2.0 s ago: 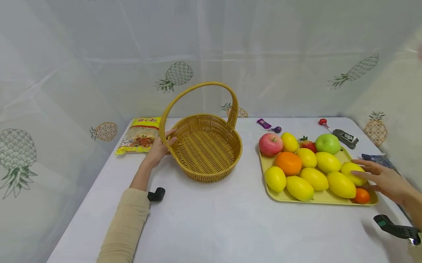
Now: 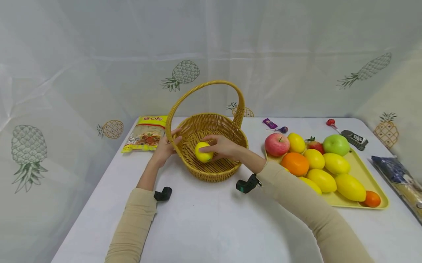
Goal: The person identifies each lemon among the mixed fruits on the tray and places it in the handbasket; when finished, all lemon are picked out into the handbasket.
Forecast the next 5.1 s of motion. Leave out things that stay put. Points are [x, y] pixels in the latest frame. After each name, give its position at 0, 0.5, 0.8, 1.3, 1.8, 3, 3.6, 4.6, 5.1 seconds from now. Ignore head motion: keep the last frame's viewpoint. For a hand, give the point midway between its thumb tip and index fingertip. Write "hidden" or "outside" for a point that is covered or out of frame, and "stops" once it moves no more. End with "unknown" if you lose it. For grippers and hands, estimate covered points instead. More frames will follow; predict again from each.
yellow lemon: [204, 152] [193, 157] stops
yellow lemon: [351, 188] [351, 188] [351, 188] [351, 188] [351, 188] [350, 185] [311, 150] [206, 155] [205, 162]
right hand: [201, 146] [198, 150] [216, 138] [301, 128] [354, 159] [350, 183] [317, 146] [204, 153] [202, 159]

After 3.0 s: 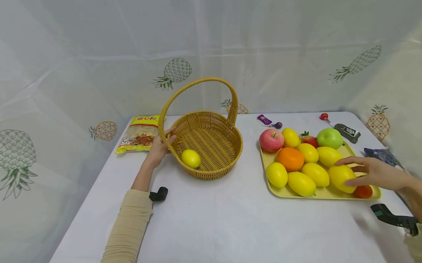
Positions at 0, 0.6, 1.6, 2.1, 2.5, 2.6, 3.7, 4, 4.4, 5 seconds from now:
yellow lemon: [343, 178] [303, 145] [195, 153] [195, 160] [191, 161] [205, 156] stops
right hand: [344, 176] [310, 141] [199, 151] [197, 157] [200, 153] [204, 147] [336, 130] [351, 139] [344, 149] [338, 156]

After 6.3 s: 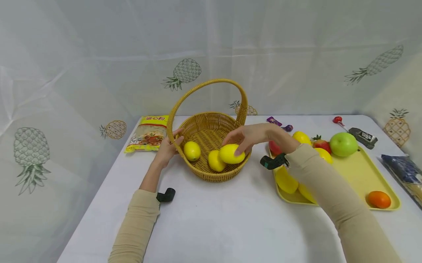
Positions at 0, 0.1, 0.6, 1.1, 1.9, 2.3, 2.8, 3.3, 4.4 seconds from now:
yellow lemon: [232, 153] [229, 158] [217, 166] [222, 166] stops
yellow lemon: [301, 140] [301, 140] [301, 140] [301, 140] [301, 140] [303, 141] [303, 140] [296, 118] [221, 148]
right hand: [230, 151] [226, 155] [216, 164] [230, 141] [314, 119] [306, 135] [306, 135] [300, 113] [218, 145]

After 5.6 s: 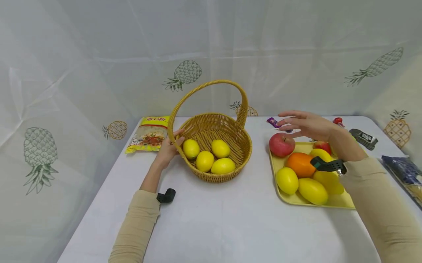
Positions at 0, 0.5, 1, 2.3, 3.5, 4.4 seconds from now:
yellow lemon: [320, 156] [320, 156] [323, 158] [282, 134] [218, 153] [223, 152]
right hand: [284, 118] [327, 135] [329, 149] [283, 131] [217, 148] [281, 124]

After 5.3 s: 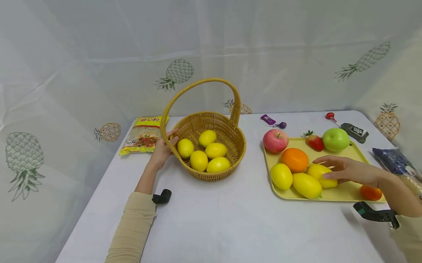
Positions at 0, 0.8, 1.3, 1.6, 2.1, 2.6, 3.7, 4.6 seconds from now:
yellow lemon: [322, 175] [301, 134] [239, 137] [221, 147] [214, 150] stops
right hand: [326, 169] [306, 130] [241, 133] [220, 145] [213, 147] [220, 135] [321, 155] [313, 179]

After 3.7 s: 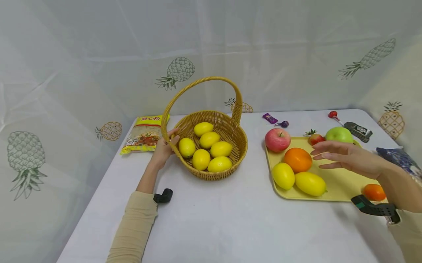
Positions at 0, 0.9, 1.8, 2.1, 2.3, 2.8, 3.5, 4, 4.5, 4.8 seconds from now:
yellow lemon: [311, 183] [311, 185] [239, 141] [226, 148] [223, 148] [227, 148] [230, 153] stops
right hand: [324, 154] [316, 179] [239, 138] [222, 145] [219, 145] [225, 147] [226, 152] [228, 139] [260, 122] [283, 138]

